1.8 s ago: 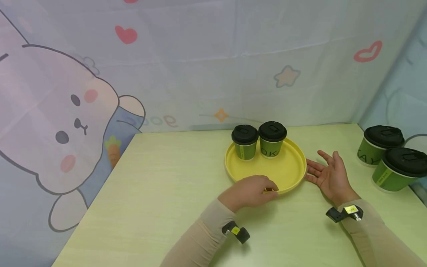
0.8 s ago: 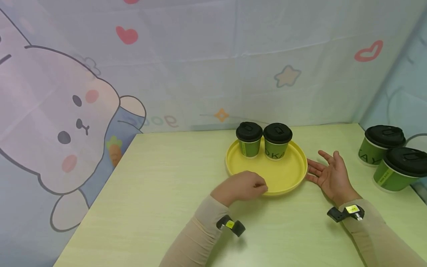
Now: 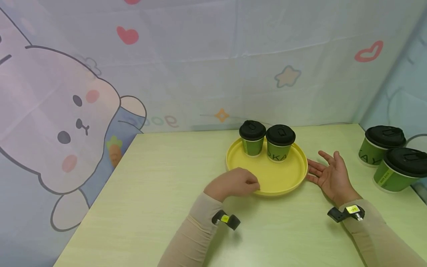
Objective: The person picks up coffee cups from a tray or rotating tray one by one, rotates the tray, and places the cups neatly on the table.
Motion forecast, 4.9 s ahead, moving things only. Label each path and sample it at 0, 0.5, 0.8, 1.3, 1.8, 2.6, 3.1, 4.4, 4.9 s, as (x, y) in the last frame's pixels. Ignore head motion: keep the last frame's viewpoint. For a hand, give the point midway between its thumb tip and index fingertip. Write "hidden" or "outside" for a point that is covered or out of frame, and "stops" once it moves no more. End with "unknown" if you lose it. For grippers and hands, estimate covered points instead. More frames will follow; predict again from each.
green coffee cup with black lid: (280, 143) (282, 145) (282, 145) (282, 145) (282, 145) (284, 147) (285, 148) stops
green coffee cup with black lid: (253, 138) (256, 137) (256, 137) (256, 136) (256, 136) (260, 135) (263, 135) stops
left hand: (251, 186) (243, 182) (242, 181) (274, 181) (277, 188) (269, 188) (261, 187) (223, 141) (220, 148)

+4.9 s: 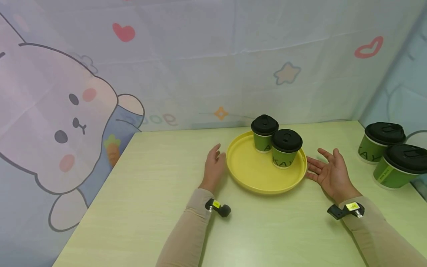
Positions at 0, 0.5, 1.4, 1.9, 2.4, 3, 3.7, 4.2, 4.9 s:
green coffee cup with black lid: (286, 148) (286, 148) (286, 148) (285, 148) (285, 148) (293, 140) (323, 134) (333, 140) (341, 142)

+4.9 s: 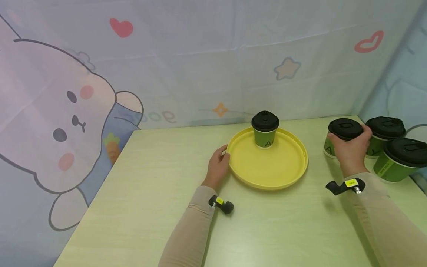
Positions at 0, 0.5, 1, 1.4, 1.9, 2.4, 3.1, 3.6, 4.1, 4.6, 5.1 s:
right hand: (337, 127) (340, 128) (342, 128) (342, 133) (337, 137) (318, 140) (312, 141) (315, 141) stops

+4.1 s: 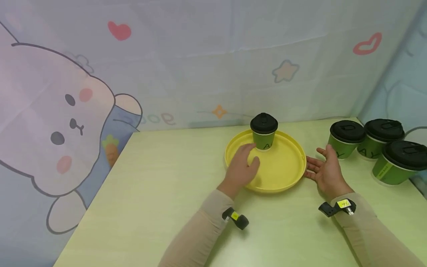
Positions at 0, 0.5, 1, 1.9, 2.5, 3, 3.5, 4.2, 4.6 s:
green coffee cup with black lid: (264, 131) (264, 131) (267, 131) (275, 134) (277, 135) (277, 135) (279, 137) (284, 140) (285, 142)
left hand: (252, 149) (283, 180) (275, 186) (256, 184) (261, 181) (281, 181) (276, 186) (263, 184) (259, 183)

